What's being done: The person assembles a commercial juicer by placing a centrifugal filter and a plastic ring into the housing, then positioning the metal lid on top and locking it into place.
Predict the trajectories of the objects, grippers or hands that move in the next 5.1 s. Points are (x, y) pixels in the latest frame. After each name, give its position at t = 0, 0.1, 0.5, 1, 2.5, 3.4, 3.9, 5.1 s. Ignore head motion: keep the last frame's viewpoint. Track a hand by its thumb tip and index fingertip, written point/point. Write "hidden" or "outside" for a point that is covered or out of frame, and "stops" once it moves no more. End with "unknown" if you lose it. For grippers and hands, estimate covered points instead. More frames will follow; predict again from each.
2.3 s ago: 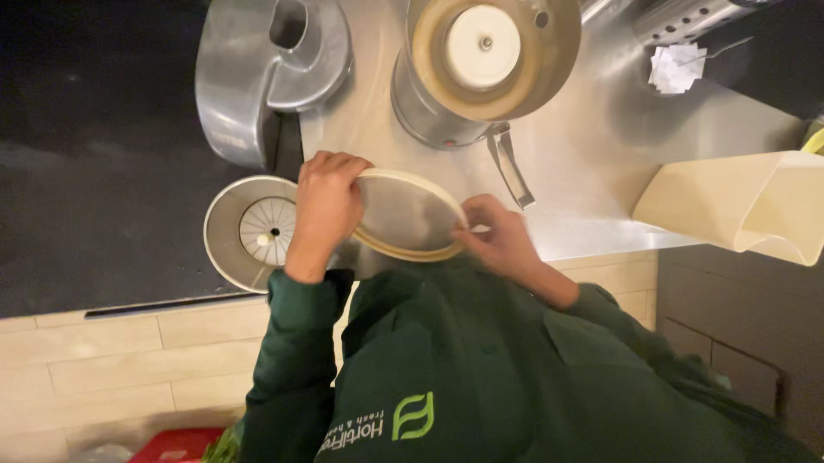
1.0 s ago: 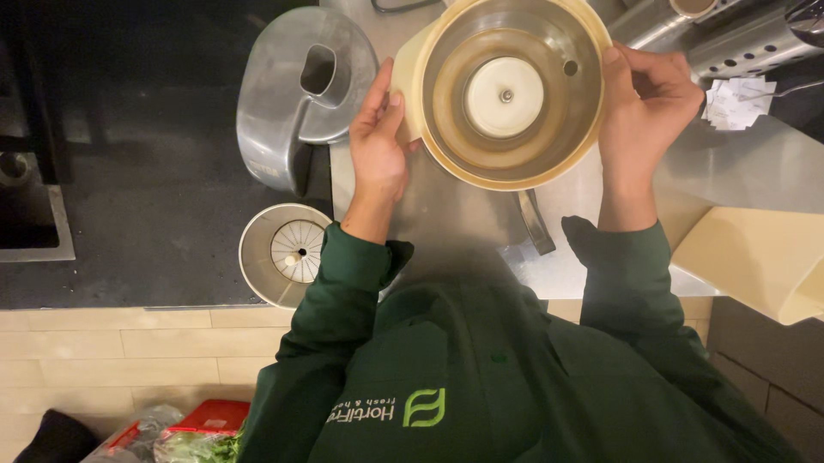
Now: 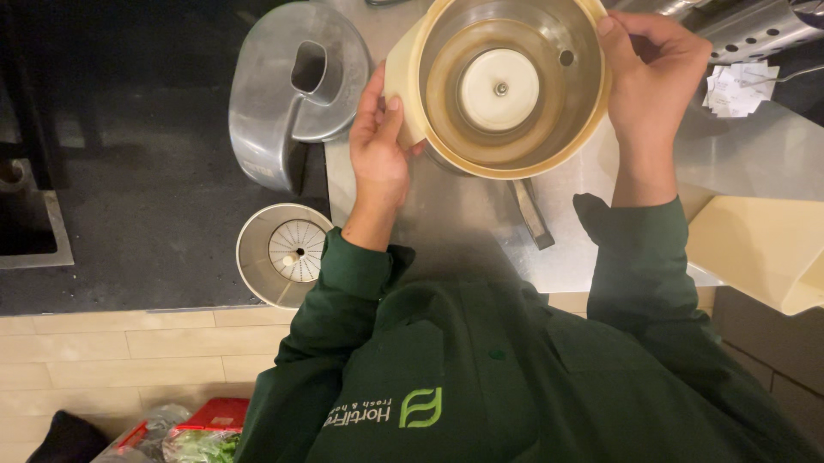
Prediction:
left hand: (395, 102)/(387, 66) (396, 102)/(386, 64) (399, 97)/(390, 59) (401, 95)/(389, 59) (426, 98)/(399, 55) (426, 60)/(403, 53) (426, 41)/(405, 37) (428, 77)/(411, 50)
right hand: (605, 27)/(608, 21) (607, 25)/(610, 21) (609, 16)/(611, 15) (611, 10)/(614, 18) (609, 26)/(614, 33) (622, 75)/(634, 84) (619, 79)/(633, 88) unknown

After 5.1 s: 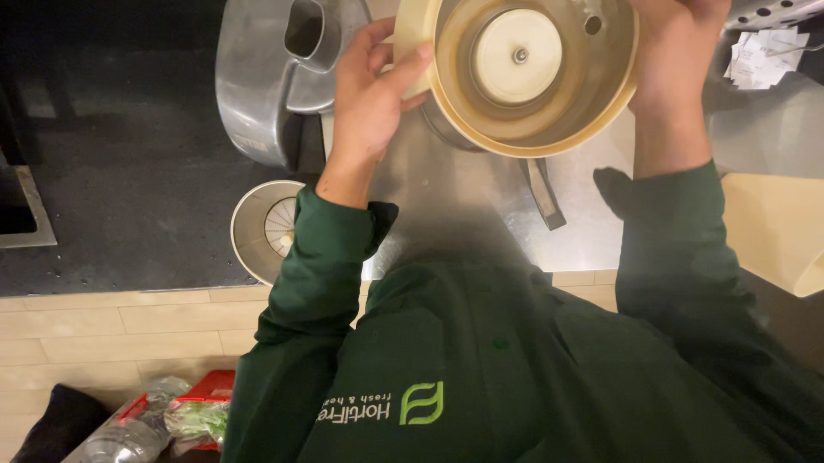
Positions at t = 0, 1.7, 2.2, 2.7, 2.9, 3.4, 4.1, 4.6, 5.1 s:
cream plastic ring: (530, 48) (516, 32) (514, 40) (508, 43) (506, 44) (481, 45) (488, 62) (480, 73) (484, 40)

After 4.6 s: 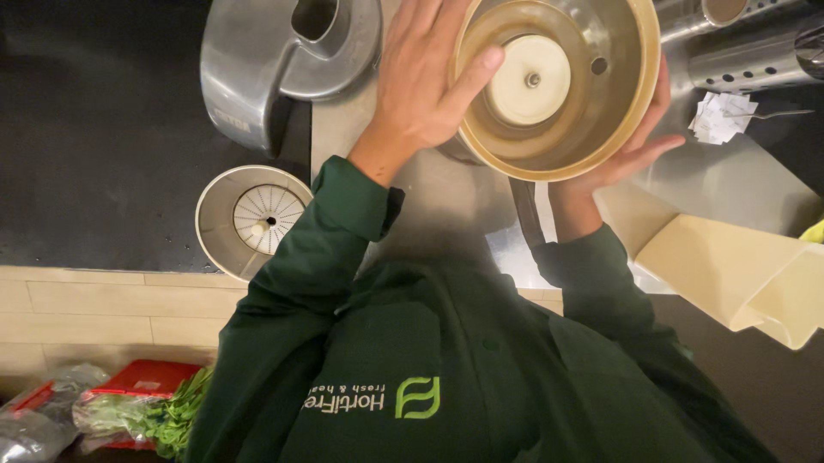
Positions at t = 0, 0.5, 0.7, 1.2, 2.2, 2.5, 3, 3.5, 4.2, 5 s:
cream plastic ring: (554, 75) (544, 52) (619, 52) stops
centrifugal filter basket with grater disc: (257, 221) (257, 221) (257, 221) (225, 181) (483, 111) (502, 68) (606, 51) (608, 51) (624, 38) (626, 28)
small white locking nut: (259, 229) (259, 229) (259, 229) (259, 229) (402, 66) (407, 33) (506, 13) (533, 17) hidden hidden
left hand: (495, 50)/outside (469, 46)/(465, 42) (325, 95)/(288, 74) (228, 192)/(179, 178) (381, 70)/(380, 69) (409, 20)/(393, 20) (504, 5)/outside (541, 5)/outside (572, 51)/(556, 33) (582, 71)/(566, 50)
right hand: (684, 139)/(656, 62) (649, 91)/(644, 49) (636, 139)/(632, 105) (330, 213)/(327, 182) (535, 160)/(556, 105) (532, 151)/(534, 126) (633, 122)/(646, 106) (630, 125)/(650, 109) (575, 114)/(591, 71) (588, 100)/(609, 50)

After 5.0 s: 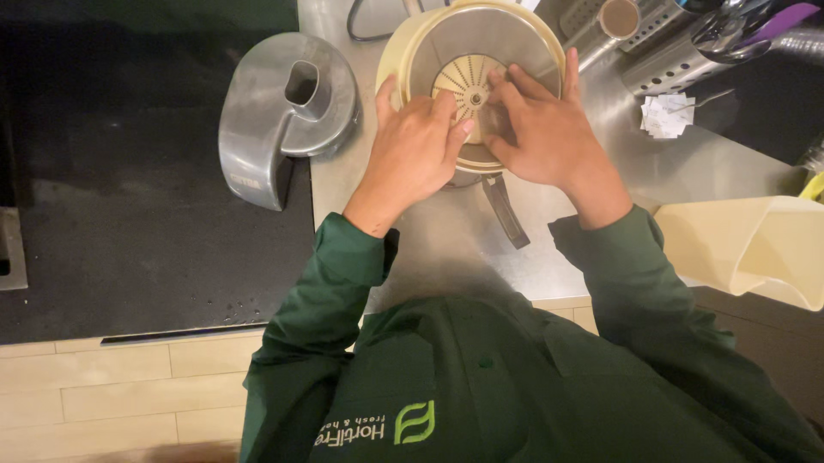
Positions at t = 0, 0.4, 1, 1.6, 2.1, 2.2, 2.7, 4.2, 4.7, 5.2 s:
centrifugal filter basket with grater disc: (480, 90) (483, 93) (481, 91) (483, 80) (482, 83) (482, 84) (476, 89) (458, 91) stops
left hand: (468, 123)/(451, 111) (471, 103)/(479, 82) (477, 111)/(496, 96) (487, 99)/(499, 65) (486, 99)/(499, 75) (481, 101)/(484, 76) (489, 116)/(491, 94) (476, 99)/(471, 98) (486, 97)/(480, 96) (472, 106)/(466, 104)
right hand: (491, 139)/(495, 97) (491, 147)/(498, 132) (488, 147)/(497, 137) (490, 140)/(497, 128) (490, 141)/(499, 132) (491, 142)/(499, 133) (491, 144)/(496, 134) (492, 147)/(485, 142) (493, 145)/(491, 144) (491, 146)/(489, 147)

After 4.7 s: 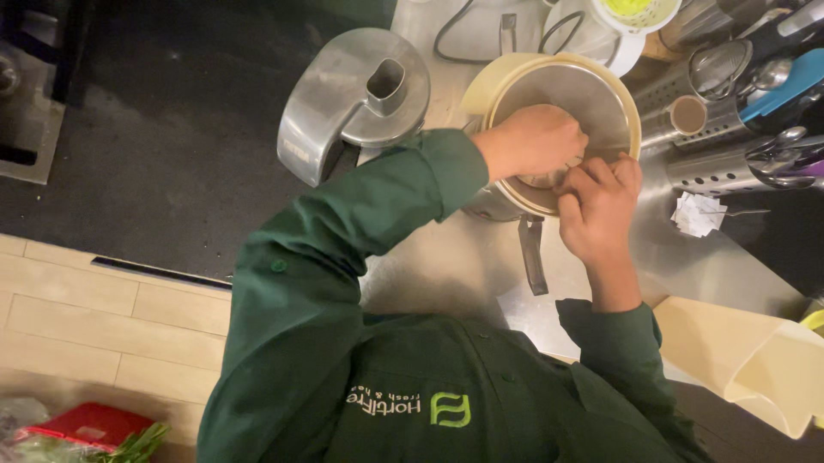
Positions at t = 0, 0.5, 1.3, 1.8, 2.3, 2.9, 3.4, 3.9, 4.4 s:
centrifugal filter basket with grater disc: (559, 136) (555, 135) (586, 167) (586, 167) (586, 167) hidden hidden hidden hidden
metal juicer lid with feed chute: (350, 100) (350, 100) (351, 103) (285, 63) (562, 124) (537, 141) (538, 151) stops
left hand: (568, 152)/(562, 148) (557, 153)/(552, 150) (337, 169)/(298, 90) (301, 180)/(245, 76) (500, 107)/(523, 30) (480, 127)/(497, 66) (481, 142)/(500, 76) (482, 143)/(499, 83) (483, 146)/(502, 74)
right hand: (567, 194)/(565, 193) (566, 194)/(562, 195) (564, 262)/(635, 226) (595, 282)/(698, 251) (620, 240)/(762, 187) (594, 236)/(696, 187) (604, 238)/(697, 183) (596, 241)/(684, 186) (599, 238)/(689, 180)

